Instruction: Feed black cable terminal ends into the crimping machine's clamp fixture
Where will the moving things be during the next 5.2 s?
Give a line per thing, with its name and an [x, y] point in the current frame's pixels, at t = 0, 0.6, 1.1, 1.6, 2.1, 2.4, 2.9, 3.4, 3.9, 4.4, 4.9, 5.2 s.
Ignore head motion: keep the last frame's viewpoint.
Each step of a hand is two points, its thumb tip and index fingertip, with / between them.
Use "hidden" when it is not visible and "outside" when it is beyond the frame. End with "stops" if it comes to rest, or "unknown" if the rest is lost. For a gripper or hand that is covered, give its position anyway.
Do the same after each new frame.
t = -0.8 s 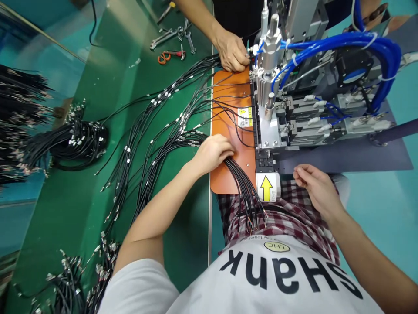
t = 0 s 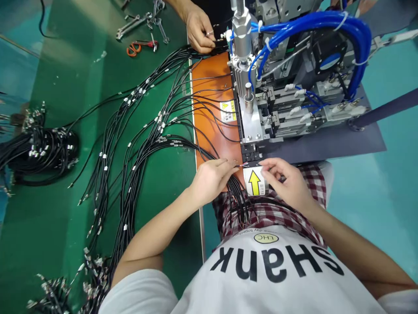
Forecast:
left hand: [238, 170]/[242, 167] [255, 166]/[258, 166] [255, 166]/[259, 166] [258, 164]/[258, 155] [254, 157]/[249, 162] [254, 159]/[250, 164] [258, 165]/[257, 162] [255, 165]/[253, 162] [255, 163]/[254, 164] [259, 166]/[255, 166] stops
right hand: [263, 172]/[261, 166] [266, 164]/[263, 163] [261, 161]/[260, 161] [261, 164]/[260, 167] [258, 171]/[257, 173] [258, 170]/[259, 172] [259, 167]/[259, 170] [257, 168]/[258, 171] [258, 168]/[256, 167] [262, 166]/[259, 164] [264, 165]/[264, 167] [262, 168]/[262, 167]

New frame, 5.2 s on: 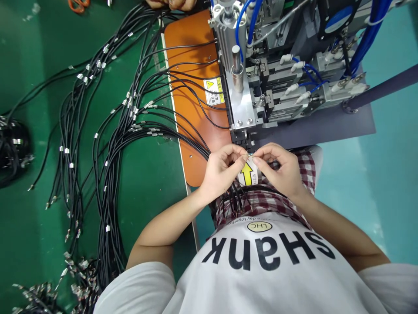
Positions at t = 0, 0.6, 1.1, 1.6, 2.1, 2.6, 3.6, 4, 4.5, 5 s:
black cable with metal terminals: [175, 113] [176, 112] [176, 112] [178, 112] [180, 111] stops
left hand: [252, 159]/[248, 159] [252, 158]/[248, 159] [252, 159]/[248, 159] [247, 159]/[248, 154] [238, 148]/[247, 144] [238, 146]/[249, 142] [239, 147]/[249, 143] stops
right hand: [255, 160]/[254, 159] [257, 159]/[253, 152] [254, 159]/[253, 157] [257, 150]/[258, 155] [255, 139]/[257, 143] [256, 138]/[257, 142] [256, 136]/[258, 142] [256, 137]/[258, 143] [256, 138]/[258, 143] [256, 145]/[258, 149]

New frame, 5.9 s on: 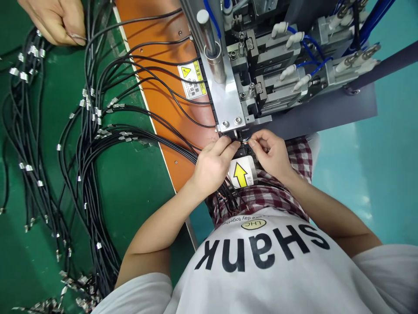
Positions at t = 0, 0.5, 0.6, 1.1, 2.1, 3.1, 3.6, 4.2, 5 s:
black cable with metal terminals: [149, 113] [148, 114] [149, 112] [149, 113] [147, 110] [145, 117] [135, 101] [139, 97] [139, 97]
left hand: [232, 151]/[240, 144] [232, 152]/[240, 144] [231, 152]/[240, 144] [232, 152]/[239, 144] [222, 160]/[230, 150] [217, 164]/[222, 144] [176, 123]/[181, 126] [190, 159]/[195, 156] [202, 176]/[209, 168]
right hand: [252, 141]/[252, 145] [246, 136]/[249, 142] [244, 135]/[249, 144] [258, 143]/[251, 138] [245, 135]/[248, 144] [273, 148]/[268, 151] [279, 150]/[274, 152] [225, 216]/[214, 203] [247, 191]/[249, 168]

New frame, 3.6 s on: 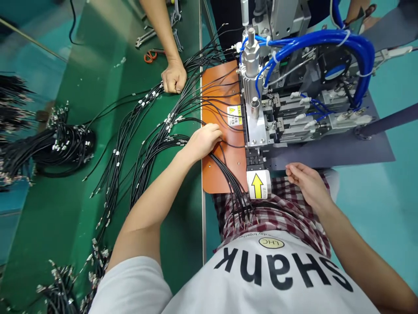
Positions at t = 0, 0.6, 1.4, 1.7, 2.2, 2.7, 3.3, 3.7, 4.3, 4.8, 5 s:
left hand: [222, 137]/[223, 140] [225, 160]/[227, 160] [232, 170]/[238, 168] [258, 178]/[261, 170] [249, 175]/[256, 172] [251, 173]/[254, 177] [258, 165]/[257, 166] [260, 168]/[258, 167] [259, 167]/[256, 168] [260, 168]/[259, 168] [257, 169]/[257, 165]
right hand: [291, 166]/[287, 168] [243, 204]/[236, 193] [263, 185]/[266, 171] [267, 178]/[267, 175] [266, 170]/[265, 169] [257, 172]/[258, 171] [259, 171]/[261, 173] [259, 170]/[260, 172] [263, 170]/[260, 166] [262, 167]/[263, 169] [267, 164]/[268, 167]

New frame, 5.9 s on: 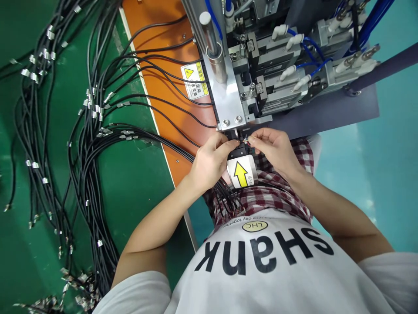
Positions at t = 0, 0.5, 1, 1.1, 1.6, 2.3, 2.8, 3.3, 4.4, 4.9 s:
black cable with metal terminals: [150, 106] [152, 106] [149, 107] [148, 106] [146, 107] [148, 108] [152, 111] [151, 112] [152, 104] [155, 98]

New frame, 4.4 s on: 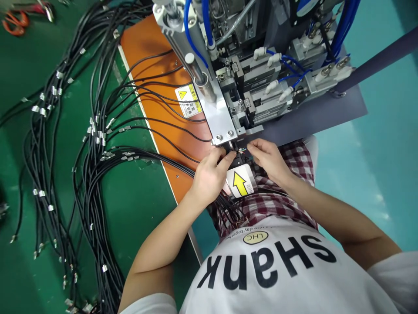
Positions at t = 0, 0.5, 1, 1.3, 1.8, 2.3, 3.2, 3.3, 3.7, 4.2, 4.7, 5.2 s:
black cable with metal terminals: [150, 129] [151, 125] [151, 123] [149, 123] [144, 125] [149, 126] [137, 117] [136, 118] [137, 118] [132, 115] stops
left hand: [227, 162]/[235, 153] [227, 161]/[237, 154] [226, 163]/[237, 152] [226, 164]/[236, 153] [217, 169]/[224, 160] [211, 176]/[218, 161] [206, 164]/[210, 147] [192, 158]/[197, 144] [172, 126]/[177, 128] unknown
right hand: [245, 146]/[248, 154] [246, 150]/[247, 153] [248, 143]/[247, 151] [242, 145]/[244, 151] [241, 147]/[245, 152] [249, 146]/[248, 154] [263, 154]/[260, 156] [267, 155]/[264, 156] [275, 158]/[274, 159] [275, 164]/[273, 164] [265, 178]/[264, 178] [250, 189]/[245, 180]

